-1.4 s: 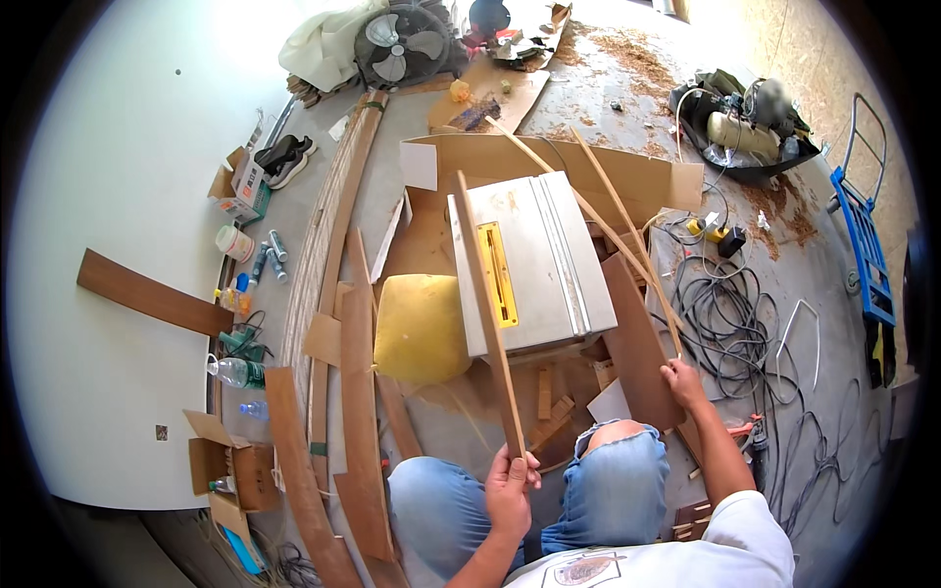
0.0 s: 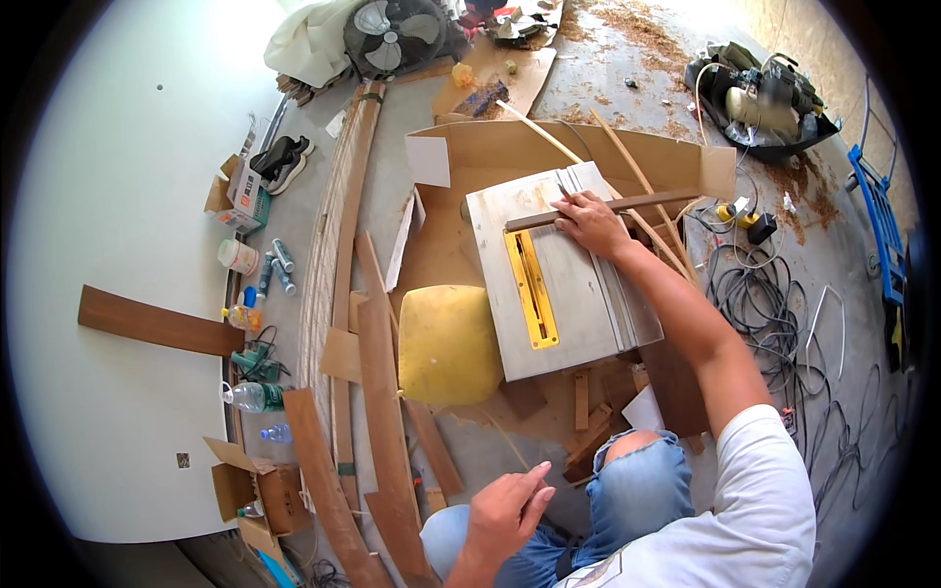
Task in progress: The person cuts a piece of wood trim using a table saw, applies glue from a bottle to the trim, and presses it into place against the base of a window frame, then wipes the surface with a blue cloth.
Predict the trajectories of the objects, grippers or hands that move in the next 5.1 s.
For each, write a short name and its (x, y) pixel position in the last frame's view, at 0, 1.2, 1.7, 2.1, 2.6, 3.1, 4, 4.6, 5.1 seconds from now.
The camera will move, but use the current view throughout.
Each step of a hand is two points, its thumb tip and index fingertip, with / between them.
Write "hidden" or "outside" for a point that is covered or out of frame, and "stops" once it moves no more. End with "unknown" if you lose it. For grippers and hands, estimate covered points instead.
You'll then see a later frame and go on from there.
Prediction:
dark brown wood trim strip: (603, 207) (612, 223) (612, 227) (614, 230) (616, 236) (620, 232) (569, 180) (780, 313) hidden
red pencil: (566, 194) (558, 223) (558, 228) (559, 234) (562, 240) (564, 232) hidden hidden hidden
left hand: (548, 488)/(548, 466) (567, 482)/(570, 458) (569, 481)/(570, 457) (571, 481)/(572, 458) (571, 484)/(574, 459) (572, 487)/(572, 464) (568, 490)/(561, 466) (593, 481)/(590, 483) unknown
right hand: (562, 221)/(556, 203) (561, 242)/(555, 233) (563, 247)/(555, 236) (565, 253)/(556, 242) (566, 257)/(559, 247) (566, 249)/(561, 239) (546, 179)/(570, 192) (724, 282)/(712, 251) unknown

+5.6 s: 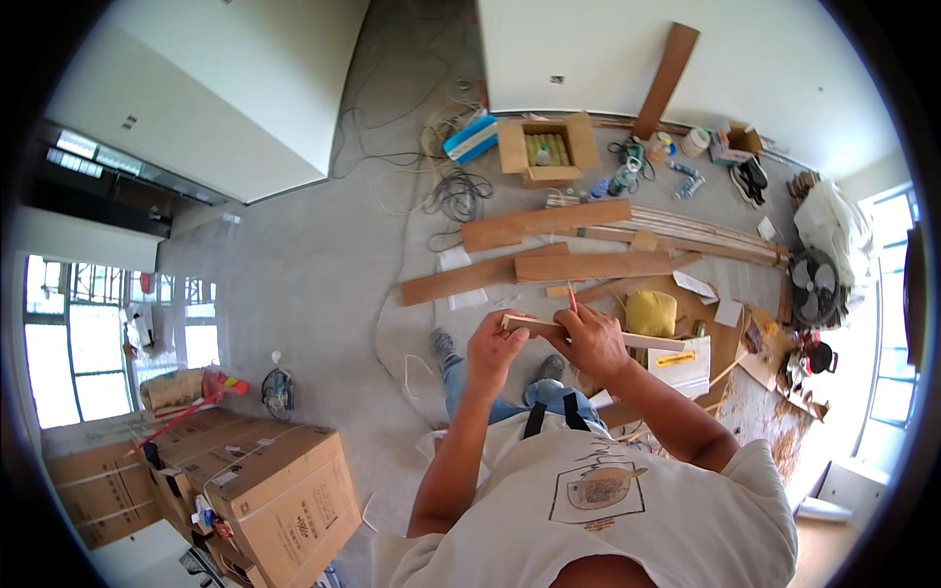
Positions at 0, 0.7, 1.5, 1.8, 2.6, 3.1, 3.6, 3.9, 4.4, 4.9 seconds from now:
dark brown wood trim strip: (591, 334) (386, 266) (303, 127) (327, 78) (334, 32) outside outside outside outside outside
red pencil: (572, 298) (394, 246) hidden hidden hidden hidden hidden hidden hidden hidden
left hand: (523, 331)/(519, 314) (323, 292)/(317, 277) (297, 143)/(296, 149) (320, 86)/(314, 93) (337, 31)/(335, 37) outside outside outside outside outside
right hand: (553, 337)/(564, 325) (389, 272)/(386, 259) (343, 77)/(350, 78) (431, 119)/(434, 126) (454, 5)/(452, 9) outside outside outside outside outside

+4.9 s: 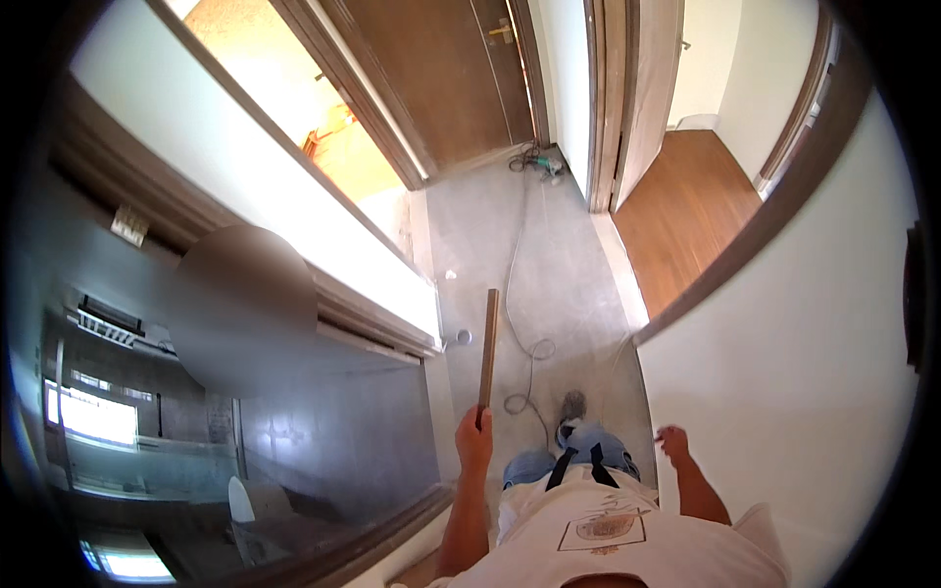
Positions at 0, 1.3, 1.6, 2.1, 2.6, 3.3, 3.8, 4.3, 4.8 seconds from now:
dark brown wood trim strip: (487, 375) (506, 162) (497, 168) (502, 158) (500, 144) (543, 221) (508, 208) (520, 178) (616, 127)
left hand: (487, 410)/(483, 408) (518, 150)/(518, 154) (507, 155)/(507, 158) (513, 145)/(511, 147) (523, 132)/(515, 136) (530, 240)/(532, 239) (501, 219)/(501, 222) (530, 182)/(527, 187) (615, 131)/(610, 137)
right hand: (660, 428)/(657, 433) (685, 274)/(685, 281) (683, 235)/(684, 241) (665, 187)/(668, 187) (658, 218)/(660, 219) (644, 214)/(645, 218) (626, 257)/(628, 263) (656, 225)/(655, 234) (747, 195)/(746, 202)

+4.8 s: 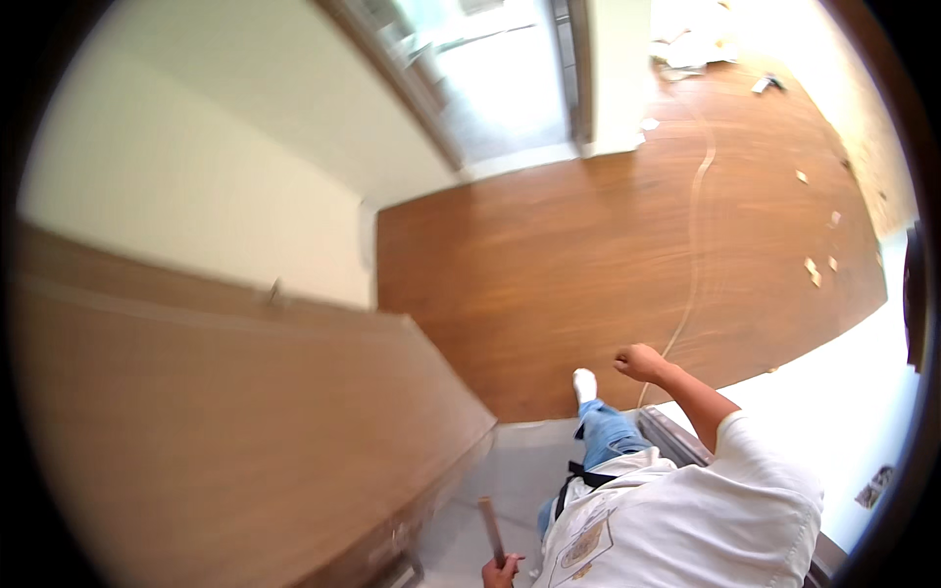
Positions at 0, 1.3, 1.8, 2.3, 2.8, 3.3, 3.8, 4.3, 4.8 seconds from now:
dark brown wood trim strip: (496, 541) hidden (691, 97) (682, 14) outside outside outside outside outside
left hand: (510, 555)/(515, 558) (622, 123)/(618, 120) (686, 98)/(679, 99) (680, 18)/(679, 21) outside outside outside outside outside

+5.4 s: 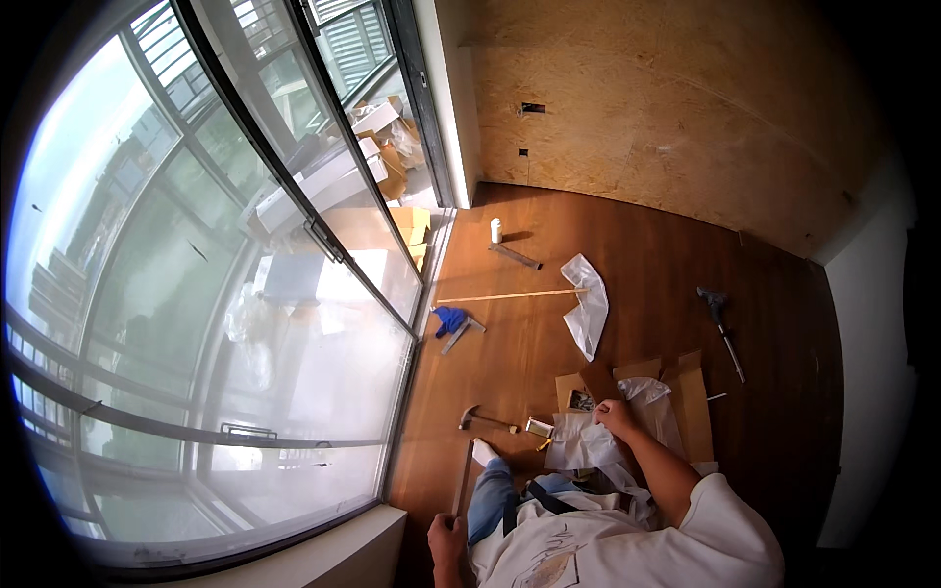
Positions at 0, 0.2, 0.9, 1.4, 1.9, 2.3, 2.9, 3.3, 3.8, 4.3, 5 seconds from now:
dark brown wood trim strip: (459, 497) (435, 452) (480, 352) (518, 346) (517, 352) (495, 343) (455, 257) (487, 272) (469, 259) (455, 214) (458, 195)
white glue bottle: (496, 231) (496, 231) (496, 231) (492, 236) (518, 246) (518, 233) (484, 118) (459, 101) (429, 121) (444, 154) (455, 153)
left hand: (457, 519)/(449, 520) (433, 472)/(425, 474) (464, 360)/(459, 368) (486, 352)/(481, 362) (506, 359)/(503, 369) (505, 346)/(502, 356) (448, 253)/(457, 252) (465, 266)/(483, 263) (452, 254)/(465, 252) (436, 206)/(449, 197) (440, 183)/(457, 183)
right hand: (593, 420)/(592, 423) (588, 425)/(590, 428) (523, 266)/(531, 270) (496, 241)/(496, 236) (518, 246)/(523, 250) (529, 230)/(518, 246) (485, 118)/(482, 117) (455, 97)/(449, 100) (433, 106)/(419, 115) (448, 137)/(432, 157) (458, 140)/(450, 154)

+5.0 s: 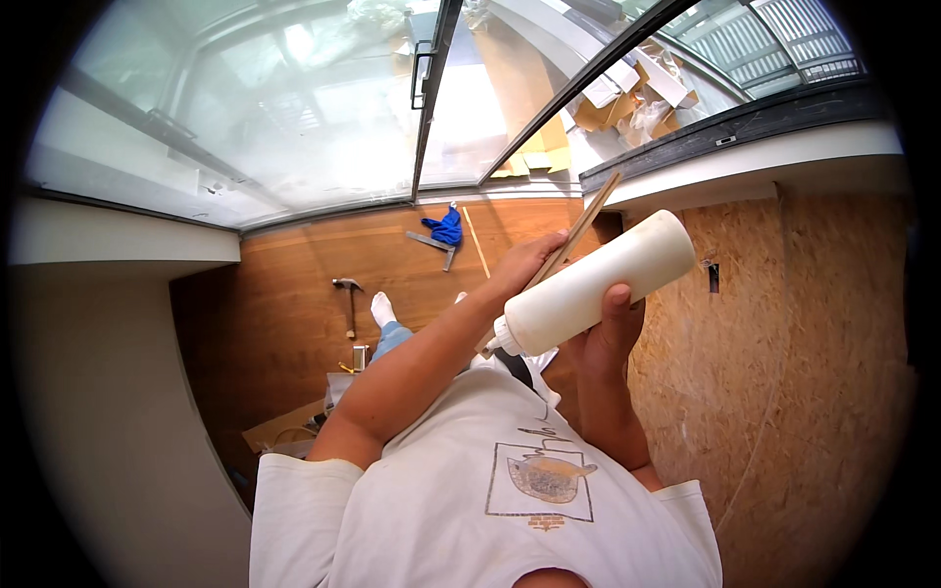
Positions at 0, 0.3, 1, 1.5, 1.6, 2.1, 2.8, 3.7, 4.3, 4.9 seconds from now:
dark brown wood trim strip: (553, 262) (559, 262) (562, 300) (558, 329) (564, 326) (590, 323) (588, 311) (578, 311) (535, 305) (331, 316)
white glue bottle: (594, 285) (604, 280) (665, 263) (713, 276) (720, 281) (742, 288) (765, 289) (710, 271) (674, 261) (452, 309)
left hand: (564, 231)/(573, 252) (565, 231)/(575, 250) (585, 267)/(588, 292) (581, 295)/(596, 306) (581, 298)/(596, 309) (584, 318)/(588, 321) (555, 325)/(562, 320) (517, 322)/(532, 332) (474, 327)/(493, 320) (303, 342)/(312, 327)
right hand: (619, 293)/(600, 263) (629, 282)/(613, 258) (691, 257)/(677, 244) (736, 275)/(726, 262) (744, 280)/(733, 268) (764, 290)/(757, 278) (789, 297)/(778, 279) unknown

